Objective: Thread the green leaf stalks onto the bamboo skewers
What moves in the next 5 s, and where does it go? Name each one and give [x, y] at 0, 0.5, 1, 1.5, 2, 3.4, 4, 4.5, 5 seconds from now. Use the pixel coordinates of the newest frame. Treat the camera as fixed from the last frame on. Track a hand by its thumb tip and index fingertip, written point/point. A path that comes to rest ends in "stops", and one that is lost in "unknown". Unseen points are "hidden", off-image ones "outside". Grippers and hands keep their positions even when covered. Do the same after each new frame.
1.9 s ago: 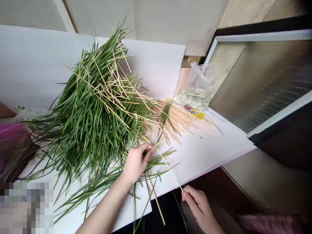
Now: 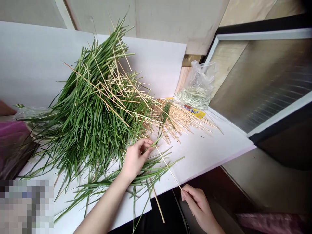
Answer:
left hand: [153, 147]/[153, 144] [153, 147]/[154, 148] [153, 146]/[154, 146] [152, 146]/[154, 149] [153, 148]/[156, 151] [159, 159]/[161, 158] [154, 148]/[154, 145] stops

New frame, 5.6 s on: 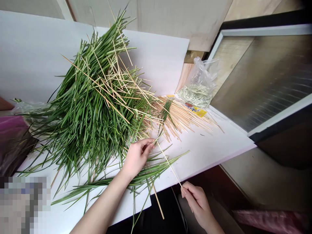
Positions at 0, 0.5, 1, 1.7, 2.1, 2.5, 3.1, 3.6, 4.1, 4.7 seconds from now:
left hand: [153, 144]/[157, 142] [153, 144]/[157, 147] [155, 147]/[159, 150] [164, 158]/[169, 160] [156, 156]/[157, 153] [153, 147]/[156, 144] [154, 143]/[156, 142] [153, 143]/[157, 143] [154, 144]/[157, 145] [160, 153]/[163, 155]

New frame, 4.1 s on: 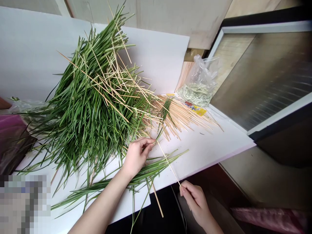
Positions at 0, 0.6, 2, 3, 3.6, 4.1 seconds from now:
bamboo skewer: [169, 163] [170, 163] [175, 198] [177, 190] [174, 180] [175, 180]
bunch of green leaf stalks: [136, 177] [137, 180] [140, 197] [137, 183] [135, 180] [136, 180]
left hand: [154, 143]/[157, 144] [159, 152]/[163, 154] [164, 187]/[166, 175] [152, 143]/[152, 140] [154, 145]/[155, 143] [154, 145]/[155, 144]
right hand: [181, 186]/[184, 200] [182, 186]/[184, 199] outside [181, 203]/[190, 215] [178, 188]/[185, 202] [178, 188]/[185, 202]

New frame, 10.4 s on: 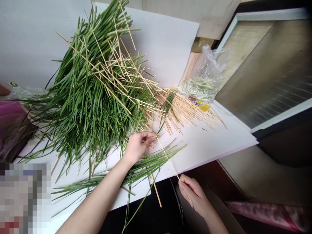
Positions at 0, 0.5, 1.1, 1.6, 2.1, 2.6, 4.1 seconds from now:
left hand: [159, 138]/[158, 137] [158, 138]/[158, 137] [159, 139]/[158, 137] [160, 138]/[159, 136] [161, 139]/[157, 142] [167, 149]/[162, 153] [116, 116]/[124, 124]
right hand: [179, 180]/[186, 193] [179, 180]/[186, 193] [179, 180]/[186, 193] [179, 180]/[186, 192] [179, 182]/[186, 194] [179, 181]/[186, 193] [58, 45]/[60, 36]

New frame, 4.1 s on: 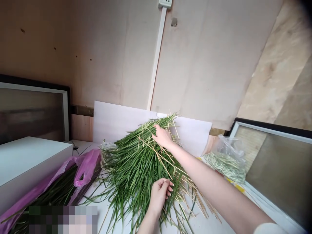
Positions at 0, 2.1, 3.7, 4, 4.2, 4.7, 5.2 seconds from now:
left hand: [172, 178]/[173, 186] outside outside [177, 231]/[172, 233] [185, 211]/[182, 213] [194, 211]/[188, 206] [195, 211]/[190, 208]
right hand: [151, 133]/[153, 129] outside unknown

